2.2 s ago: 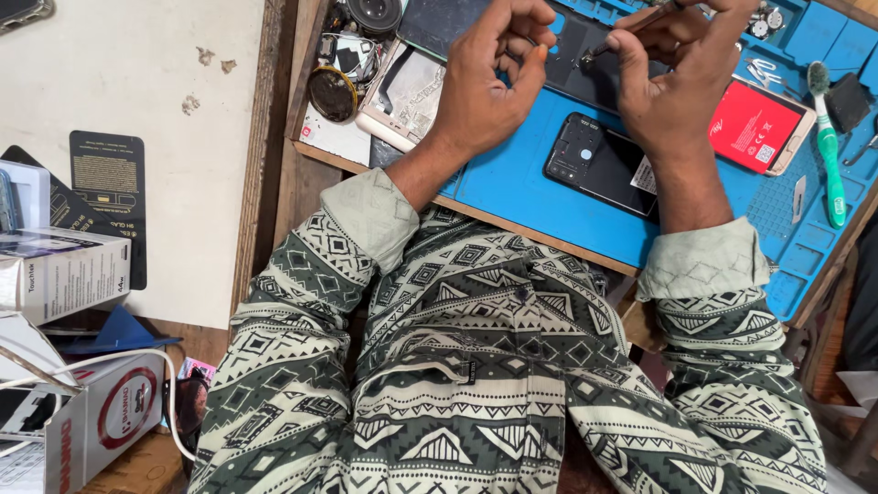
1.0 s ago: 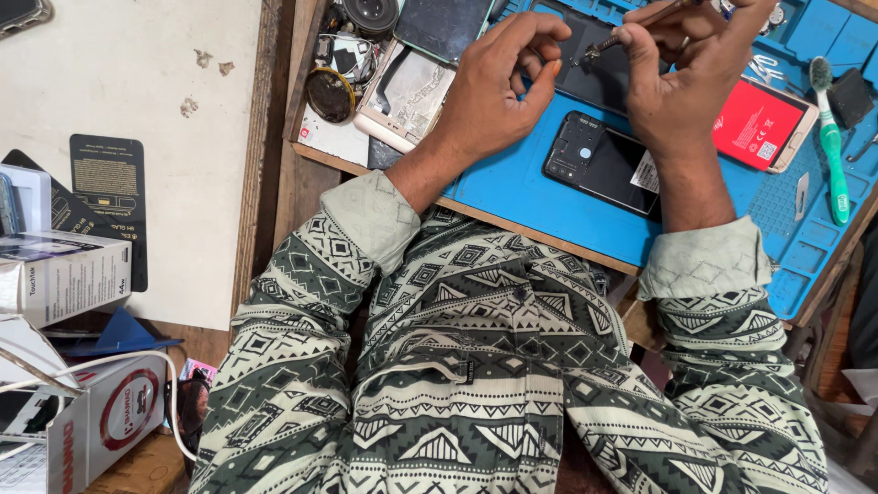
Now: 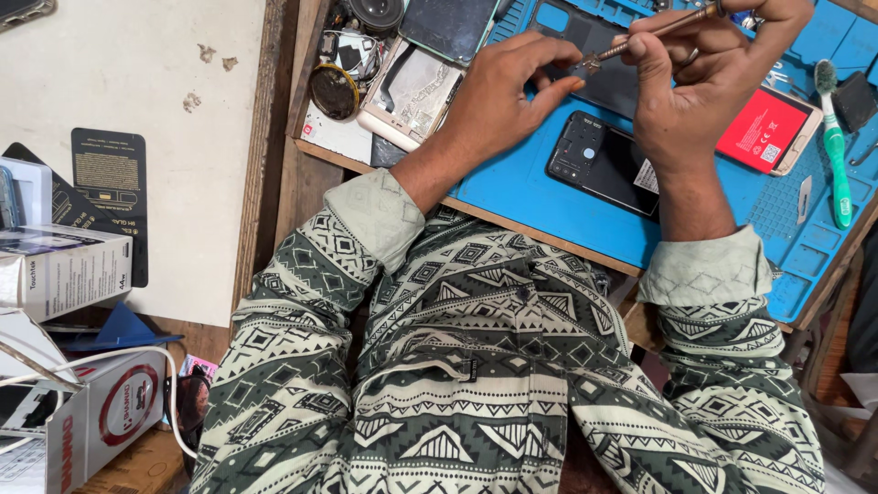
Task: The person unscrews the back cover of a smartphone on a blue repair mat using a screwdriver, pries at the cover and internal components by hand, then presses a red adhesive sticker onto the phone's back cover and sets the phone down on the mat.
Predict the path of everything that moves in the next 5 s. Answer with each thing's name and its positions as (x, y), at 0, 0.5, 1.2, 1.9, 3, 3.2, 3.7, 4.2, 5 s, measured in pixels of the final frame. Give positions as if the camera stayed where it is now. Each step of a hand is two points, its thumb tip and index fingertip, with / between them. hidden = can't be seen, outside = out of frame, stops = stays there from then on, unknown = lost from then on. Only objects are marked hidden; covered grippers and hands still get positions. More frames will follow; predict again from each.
copper-colored precision screwdriver: (658, 30) (652, 46) (633, 85) (484, 212) (474, 250) (475, 267) (455, 291) (440, 307) (420, 317)
left hand: (578, 83)/(577, 52) (575, 86)/(571, 74) (541, 115)/(547, 61) (473, 196)/(468, 162) (483, 218)/(477, 190) (485, 230)/(481, 204) (473, 244)/(469, 219) (460, 264)/(452, 236) (446, 271)/(439, 241)
right hand: (642, 26)/outside (633, 41)/(707, 24) (605, 80)/(675, 73) (474, 224)/(510, 211) (456, 260)/(488, 251) (449, 274)/(482, 266) (438, 301)/(464, 293) (427, 314)/(444, 310) (412, 312)/(416, 325)

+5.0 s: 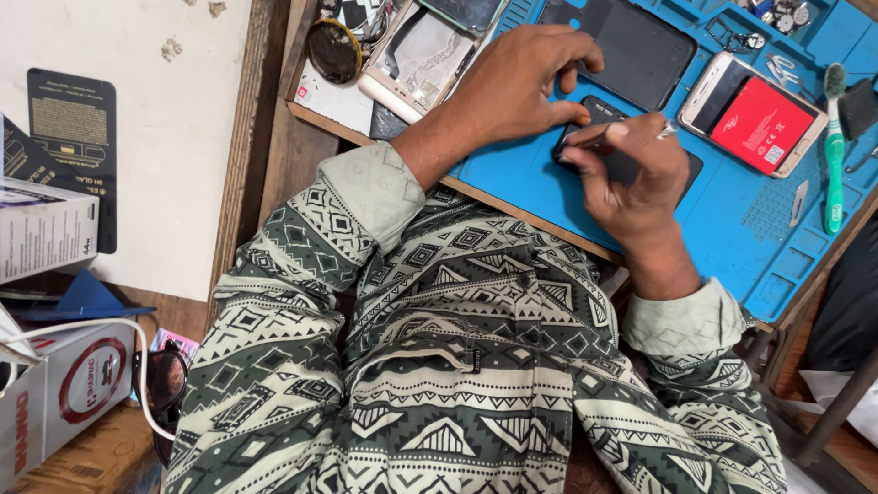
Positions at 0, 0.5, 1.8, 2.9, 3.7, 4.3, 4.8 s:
copper-colored precision screwdriver: (589, 136) (587, 137) outside outside outside outside outside
left hand: (580, 118)/(588, 70) (580, 112)/(587, 67) outside outside outside outside outside
right hand: (557, 147)/(606, 127) (559, 149)/(616, 130) outside outside outside outside (660, 16)/outside

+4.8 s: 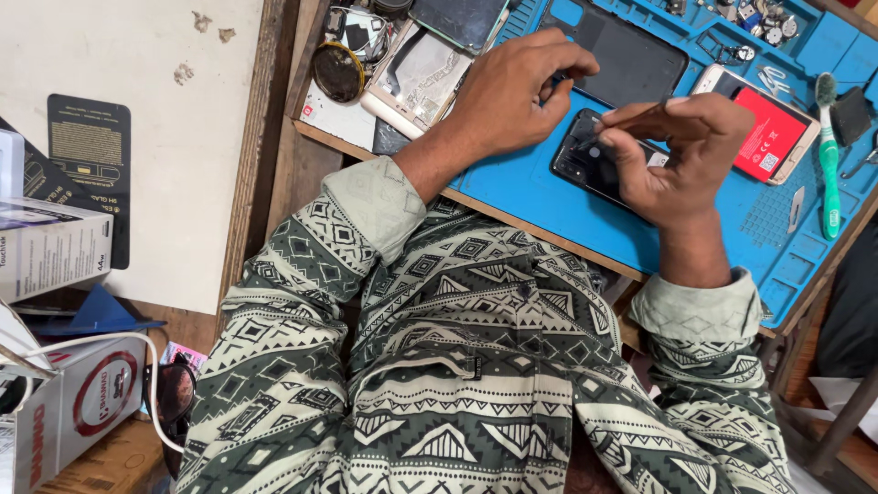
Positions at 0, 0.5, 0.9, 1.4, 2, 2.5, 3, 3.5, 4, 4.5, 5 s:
copper-colored precision screwdriver: (630, 118) (603, 117) (601, 119) (585, 114) (588, 121) (573, 124) (569, 133) (582, 140) (581, 146) (708, 61) (692, 2)
left hand: (571, 83)/(590, 68) (561, 84)/(572, 71) (563, 79)/(574, 69) (563, 70)/(573, 61) (561, 69)/(572, 59) (544, 77)/(553, 66) (546, 77)/(556, 68) (552, 86)/(560, 76) (551, 91)/(559, 82) (548, 70)/(557, 59) (553, 18)/outside
right hand: (616, 132)/(683, 104) (586, 131)/(644, 100) (583, 134)/(636, 102) (569, 134)/(626, 103) (560, 144)/(618, 109) (543, 159)/(606, 112) (541, 150)/(598, 118) (553, 152)/(610, 131) (546, 165)/(613, 139) (671, 68)/(773, 37) (671, 10)/outside

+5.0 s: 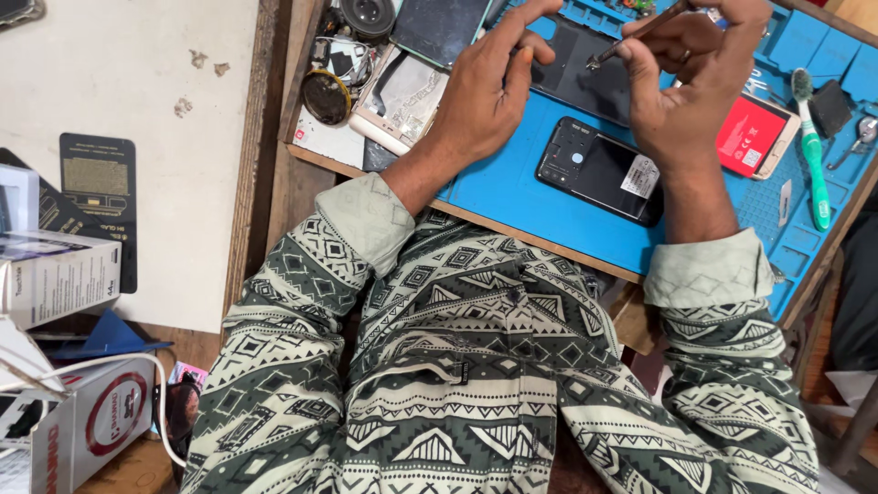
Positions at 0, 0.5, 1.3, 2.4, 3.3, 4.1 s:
copper-colored precision screwdriver: (642, 30) (636, 17) outside outside outside outside
left hand: (527, 50)/(551, 0) (516, 32)/outside (534, 22)/outside (548, 18)/outside (578, 25)/(576, 15) outside
right hand: (627, 37)/(697, 4) (619, 28)/outside (627, 3)/outside outside outside outside

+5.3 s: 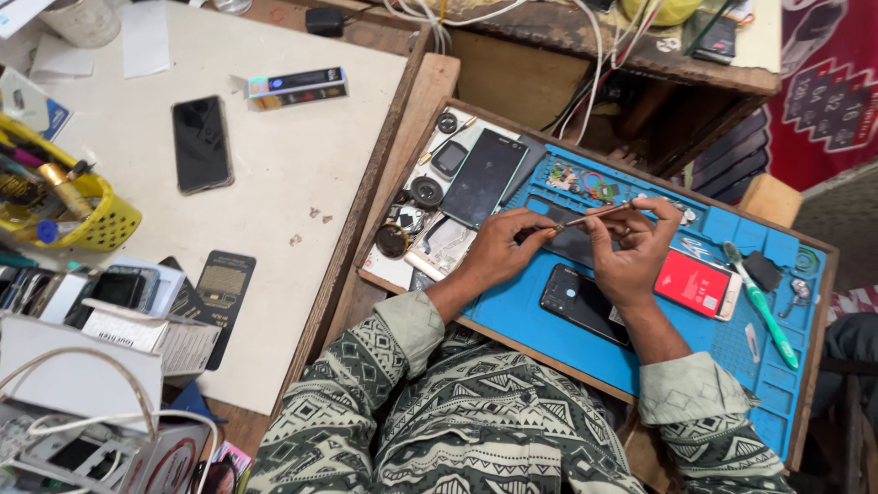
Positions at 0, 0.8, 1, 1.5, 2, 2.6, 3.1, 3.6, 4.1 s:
copper-colored precision screwdriver: (599, 214) (622, 216) (622, 214) (631, 217) (626, 223) (589, 234) (581, 232) (592, 233) (594, 234)
left hand: (551, 234)/(554, 225) (570, 239)/(573, 229) (568, 240)/(571, 231) (576, 241)/(578, 232) (575, 245)/(580, 231) (533, 227)/(549, 202) (533, 233)/(547, 207) (551, 258)/(556, 239) (554, 254)/(554, 246)
right hand: (592, 217)/(636, 200) (618, 217)/(665, 195) (613, 215)/(661, 193) (618, 225)/(668, 205) (615, 229)/(665, 208) (578, 227)/(612, 214) (575, 230)/(610, 218) (588, 229)/(624, 223) (590, 227)/(628, 222)

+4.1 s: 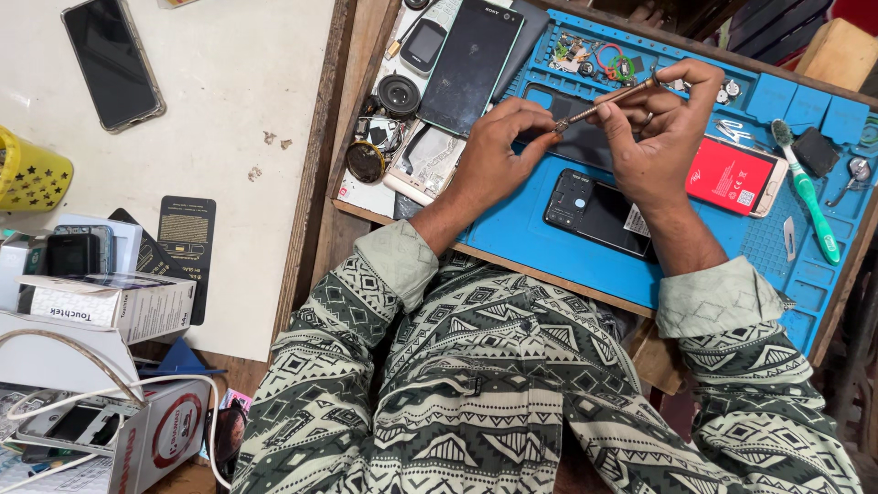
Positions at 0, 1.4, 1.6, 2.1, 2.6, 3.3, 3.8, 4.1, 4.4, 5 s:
copper-colored precision screwdriver: (608, 102) (596, 87) (595, 88) (590, 88) (580, 91) (579, 97) (577, 96) (576, 96) (569, 106) (574, 99)
left hand: (553, 139)/(553, 128) (549, 115)/(553, 103) (553, 116)/(555, 104) (550, 120)/(551, 109) (547, 126)/(549, 115) (546, 132)/(548, 121) (544, 132)/(545, 120) (542, 134)/(543, 123) (542, 141)/(543, 128) (546, 129)/(547, 120)
right hand: (603, 92)/(660, 75) (578, 107)/(626, 67) (572, 108)/(625, 68) (570, 110)/(619, 66) (562, 114)/(603, 70) (560, 118)/(598, 75) (559, 118)/(595, 76) (556, 120)/(590, 78) (551, 129)/(583, 89) (555, 120)/(597, 84)

